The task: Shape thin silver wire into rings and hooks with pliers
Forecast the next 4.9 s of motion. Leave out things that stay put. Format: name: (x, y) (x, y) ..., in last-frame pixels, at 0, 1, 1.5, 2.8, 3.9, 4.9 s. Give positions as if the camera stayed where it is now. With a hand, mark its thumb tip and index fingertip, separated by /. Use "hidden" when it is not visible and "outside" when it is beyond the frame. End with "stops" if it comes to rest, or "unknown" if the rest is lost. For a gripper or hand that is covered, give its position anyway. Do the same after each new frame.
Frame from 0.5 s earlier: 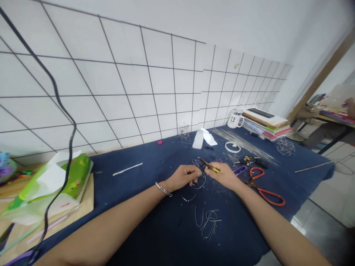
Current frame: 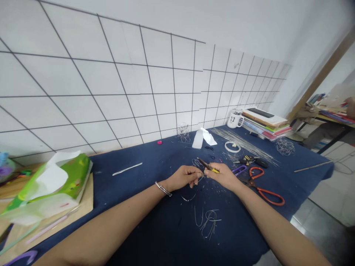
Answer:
looped silver wire piece: (198, 176) (197, 176) (197, 178) (194, 166) stops
left hand: (201, 175)/(202, 179) (200, 173)/(201, 177) (201, 175)/(201, 177) (192, 158)/(192, 163) stops
right hand: (207, 172)/(209, 176) (206, 171)/(206, 175) (206, 169)/(204, 172) (211, 170)/(209, 166) (212, 168)/(211, 166) (207, 174)/(209, 172)

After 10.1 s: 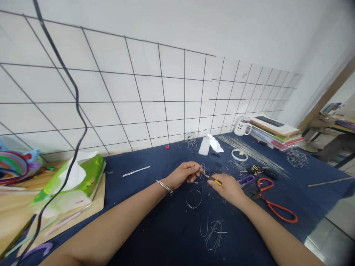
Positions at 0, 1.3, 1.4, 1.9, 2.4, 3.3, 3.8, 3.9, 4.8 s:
left hand: (199, 166)/(202, 171) (201, 172)/(201, 176) (201, 171)/(200, 175) (199, 173)/(199, 177) (197, 172)/(197, 176) (197, 173)/(197, 177) (196, 170)/(196, 172) (196, 170)/(196, 173) (199, 173)/(199, 178)
right hand: (211, 182)/(215, 186) (211, 180)/(213, 183) (211, 180)/(213, 184) (212, 179)/(214, 178) stops

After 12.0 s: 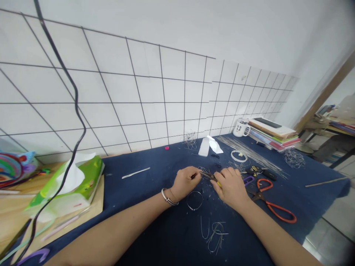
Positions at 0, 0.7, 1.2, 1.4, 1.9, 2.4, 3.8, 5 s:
left hand: (199, 174)/(200, 177) (198, 174)/(200, 177) (198, 175)/(201, 177) (199, 175)/(200, 178) (198, 174)/(199, 177) (198, 175)/(201, 177) (198, 176)/(202, 179) (202, 182)/(199, 185)

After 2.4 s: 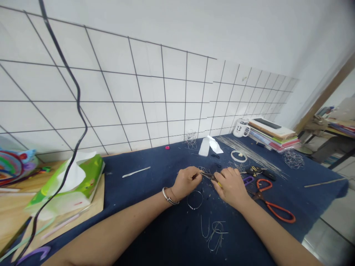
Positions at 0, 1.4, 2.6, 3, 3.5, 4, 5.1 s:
yellow-handled pliers: (213, 177) (212, 176) (211, 179) (211, 179) (211, 178) (216, 176) (215, 187)
looped silver wire piece: (202, 174) (202, 173) (201, 180) (201, 181) (201, 181) (201, 180) (208, 186)
left hand: (199, 174)/(201, 177) (199, 175)/(203, 178) (202, 181)/(200, 185) (201, 181)/(199, 185) (203, 181)/(199, 185) (204, 180)/(202, 182) (209, 188)/(209, 189)
right hand: (216, 181)/(217, 178) (216, 180)/(217, 176) (216, 183)/(217, 178) (215, 183)/(216, 180) (214, 183)/(216, 179) (216, 180)/(219, 178) (216, 189)/(212, 186)

